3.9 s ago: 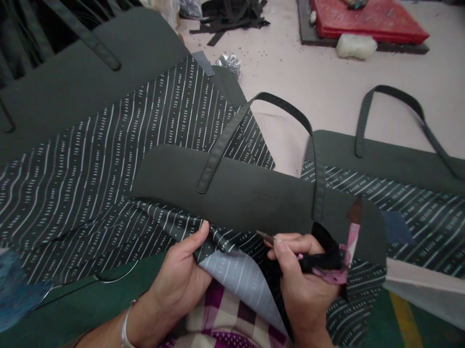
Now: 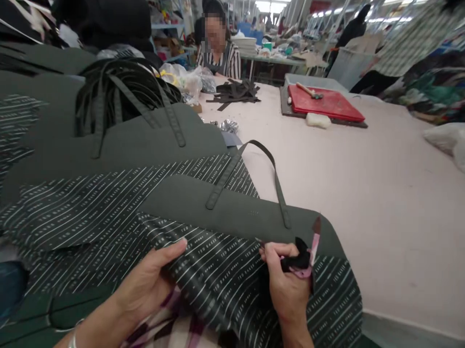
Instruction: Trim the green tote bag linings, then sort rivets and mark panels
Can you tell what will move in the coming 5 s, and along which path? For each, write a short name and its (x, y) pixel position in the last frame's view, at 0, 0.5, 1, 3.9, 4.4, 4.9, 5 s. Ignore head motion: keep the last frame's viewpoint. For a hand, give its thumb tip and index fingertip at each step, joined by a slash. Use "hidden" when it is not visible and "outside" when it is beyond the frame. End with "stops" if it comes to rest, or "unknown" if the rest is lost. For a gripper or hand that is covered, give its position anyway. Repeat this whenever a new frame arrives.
green tote panel with striped lining: (236, 251) (250, 224) (249, 223) hidden (212, 180) stops
pink trimming snips with black wrap: (302, 261) (300, 252) (294, 248) (297, 251) (284, 290) outside outside
left hand: (188, 245)/(185, 237) (232, 221)/(238, 226) (227, 226)/(236, 223) unknown
right hand: (270, 245)/(268, 255) (268, 237)/(267, 249) (264, 235)/(263, 244) (259, 248)/(267, 258) (231, 289)/(245, 288) outside/(340, 339) outside/(366, 340)

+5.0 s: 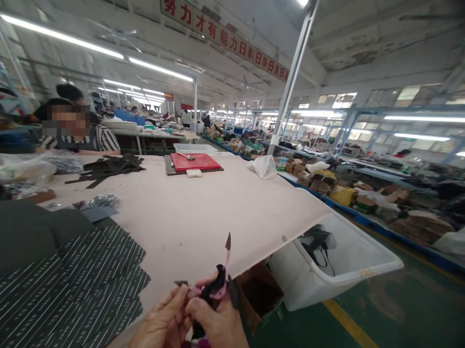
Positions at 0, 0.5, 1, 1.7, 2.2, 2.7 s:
pink trimming snips with black wrap: (217, 285) (266, 284) (307, 304) (258, 248) hidden hidden
pale pink table cover board: (203, 215) (203, 215) (208, 214) (213, 202) (208, 211) (206, 212)
left hand: (190, 293)/(185, 290) (253, 269)/(245, 279) (242, 270)/(252, 262) (241, 225)/(235, 227) (249, 260)/(248, 249) (230, 276)/(227, 247)
right hand: (192, 303)/(200, 289) (273, 287)/(267, 293) (315, 307)/(310, 316) (264, 240)/(261, 245) (283, 250)/(282, 250) (235, 224)/(243, 216)

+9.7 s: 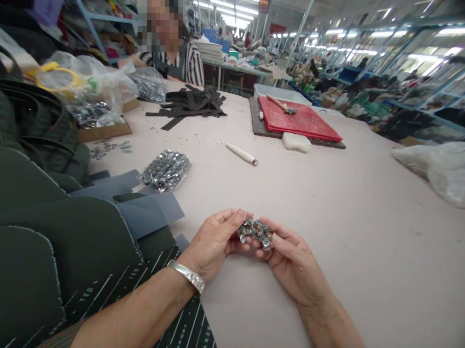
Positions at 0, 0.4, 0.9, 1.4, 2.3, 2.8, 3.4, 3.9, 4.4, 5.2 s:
bunch of silver metal rivets: (255, 233) (255, 235) (252, 233) (248, 234) (253, 230) (249, 223) (244, 215) (260, 236) (259, 238) (264, 245)
left hand: (251, 211)/(254, 219) (255, 229)/(250, 219) (256, 235)/(244, 224) (255, 245)/(248, 224) (250, 239)/(242, 218) unknown
right hand: (271, 235)/(261, 221) (268, 243)/(262, 223) (261, 250)/(263, 226) (259, 241)/(264, 235) (282, 231)/(281, 245) (112, 92)/(136, 124) (223, 144)/(235, 138) (276, 251)/(275, 232) (272, 254)/(274, 240) (276, 259)/(273, 246)

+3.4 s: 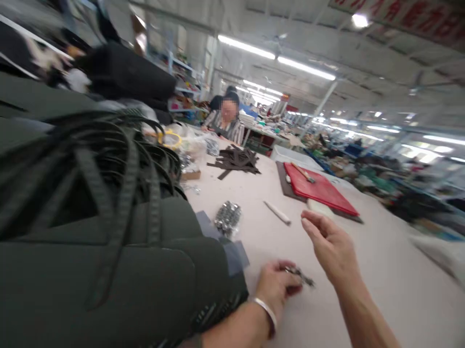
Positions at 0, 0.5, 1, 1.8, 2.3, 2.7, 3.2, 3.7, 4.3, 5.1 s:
bunch of silver metal rivets: (299, 276) (313, 300) (312, 301) (318, 311) (316, 309) (316, 310) (313, 311) (319, 316) (326, 319) (318, 317)
left hand: (309, 273)/(298, 267) (326, 311)/(312, 292) (324, 314)/(311, 294) (323, 318)/(313, 299) (325, 318)/(314, 298) (328, 320)/(314, 300) (331, 330)/(313, 305) (333, 333)/(316, 308) (335, 328)/(316, 306) (332, 331)/(316, 309)
right hand: (296, 220)/(297, 213) (329, 319)/(321, 300) (324, 322)/(322, 308) (329, 328)/(323, 314) (328, 331)/(321, 312) (325, 319)/(322, 330) (324, 321)/(326, 337) (328, 330)/(326, 337) (343, 335)/(330, 328) (322, 326)/(321, 332)

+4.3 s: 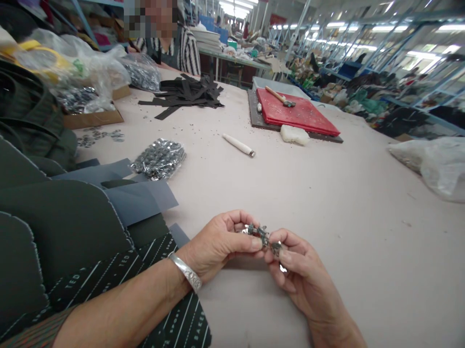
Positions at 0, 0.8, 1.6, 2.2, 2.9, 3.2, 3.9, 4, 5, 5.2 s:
left hand: (270, 249)/(258, 230) (267, 252)/(259, 232) (265, 264)/(266, 227) (266, 256)/(263, 224) (263, 264)/(265, 231) (266, 260)/(265, 232) (264, 255)/(267, 231) (264, 253)/(268, 231) (259, 255)/(271, 236) (258, 255)/(273, 234)
right hand: (280, 253)/(271, 246) (263, 247)/(267, 250) (266, 239)/(263, 242) (280, 244)/(277, 242) (266, 244)/(268, 255) (266, 249)/(268, 255) (273, 237)/(270, 243) (274, 237)/(271, 243) (269, 244)/(267, 247) (269, 245)/(267, 248)

